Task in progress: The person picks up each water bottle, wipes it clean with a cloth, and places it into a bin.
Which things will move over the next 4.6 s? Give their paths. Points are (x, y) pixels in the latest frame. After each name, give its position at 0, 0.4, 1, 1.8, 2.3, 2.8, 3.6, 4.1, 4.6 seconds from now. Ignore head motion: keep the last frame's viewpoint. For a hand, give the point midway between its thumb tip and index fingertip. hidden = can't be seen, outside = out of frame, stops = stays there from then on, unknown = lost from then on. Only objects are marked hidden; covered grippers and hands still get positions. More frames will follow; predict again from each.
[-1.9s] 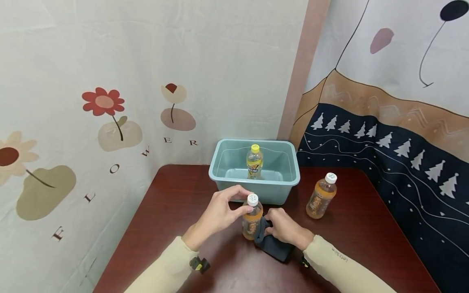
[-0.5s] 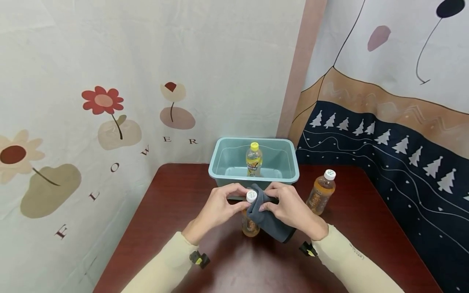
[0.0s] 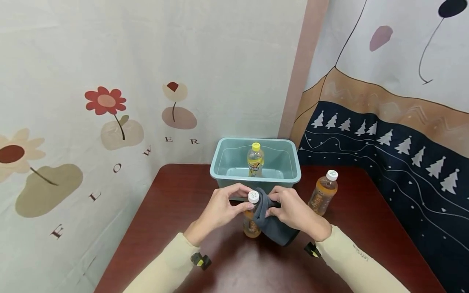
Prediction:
dark gray cloth: (273, 223) (274, 234) (274, 241) (272, 219) (268, 220) (273, 224) (274, 240) (275, 222) (280, 222)
right hand: (258, 209) (259, 220) (260, 228) (254, 205) (252, 206) (258, 210) (258, 227) (257, 208) (263, 206)

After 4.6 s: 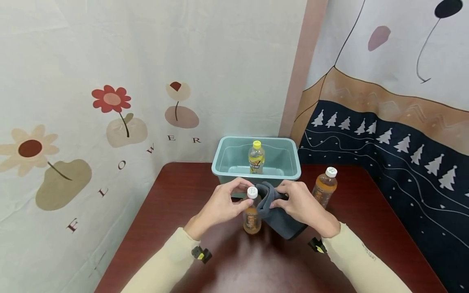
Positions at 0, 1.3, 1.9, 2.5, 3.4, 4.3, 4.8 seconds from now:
dark gray cloth: (279, 217) (274, 224) (274, 238) (275, 225) (266, 218) (273, 238) (274, 238)
right hand: (263, 202) (258, 210) (260, 225) (257, 210) (250, 205) (261, 227) (257, 225)

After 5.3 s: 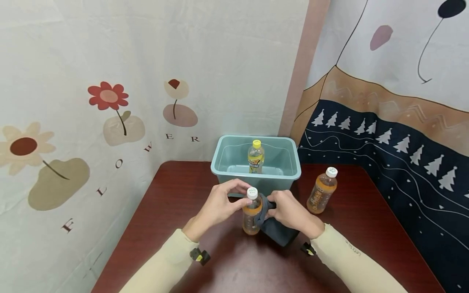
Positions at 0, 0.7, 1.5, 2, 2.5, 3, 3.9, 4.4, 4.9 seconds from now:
dark gray cloth: (276, 227) (271, 217) (280, 213) (277, 213) (272, 217) (276, 224) (275, 238) (276, 230) (275, 215)
right hand: (256, 213) (253, 202) (263, 200) (257, 197) (254, 202) (258, 211) (258, 227) (256, 215) (255, 201)

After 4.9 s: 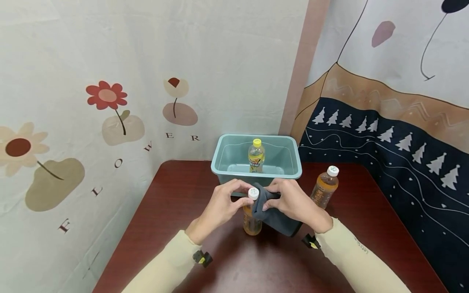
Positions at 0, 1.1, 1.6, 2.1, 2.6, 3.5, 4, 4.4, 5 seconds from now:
dark gray cloth: (276, 215) (274, 235) (274, 238) (273, 223) (268, 218) (272, 224) (273, 237) (272, 242) (273, 234)
right hand: (256, 201) (260, 224) (256, 222) (254, 201) (251, 203) (256, 208) (260, 222) (259, 226) (256, 215)

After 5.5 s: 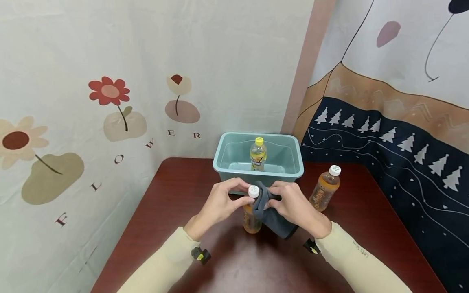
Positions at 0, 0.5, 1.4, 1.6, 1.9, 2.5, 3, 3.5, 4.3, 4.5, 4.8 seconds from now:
white-capped amber drink bottle: (251, 212) (253, 210) (253, 203) (252, 189) (255, 159) (252, 117) (245, 133) (243, 145) (239, 146) stops
dark gray cloth: (273, 216) (272, 213) (284, 211) (285, 211) (286, 214) (288, 215) (290, 217) (292, 219) (294, 224) (297, 226) (307, 228)
left hand: (247, 196) (247, 195) (244, 190) (238, 178) (227, 151) (227, 109) (231, 116) (229, 134) (232, 130) (243, 132) (267, 142)
right hand: (255, 200) (255, 199) (271, 200) (273, 201) (273, 203) (276, 206) (279, 208) (280, 210) (282, 214) (286, 215) (295, 216)

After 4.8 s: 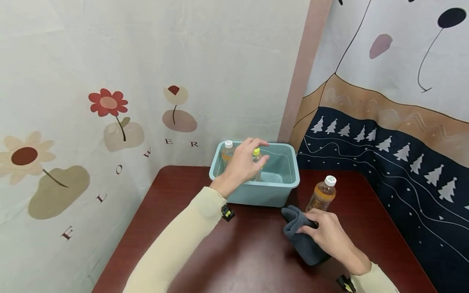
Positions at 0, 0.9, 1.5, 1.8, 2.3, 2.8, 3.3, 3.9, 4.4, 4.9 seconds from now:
dark gray cloth: (303, 238) (323, 243) (324, 244) (321, 244) (322, 245) (318, 243) (305, 237) (278, 222) (263, 218) (263, 221)
white-capped amber drink bottle: (322, 197) (322, 197) (320, 199) (316, 199) (303, 206) (279, 213) (258, 214) (246, 219) (244, 220) (242, 218)
left hand: (262, 151) (322, 180) (325, 185) (322, 185) (307, 193) (281, 197) (256, 197) (244, 203) stops
right hand: (291, 227) (312, 231) (312, 231) (309, 231) (310, 232) (305, 230) (293, 225) (267, 212) (247, 205) (247, 210)

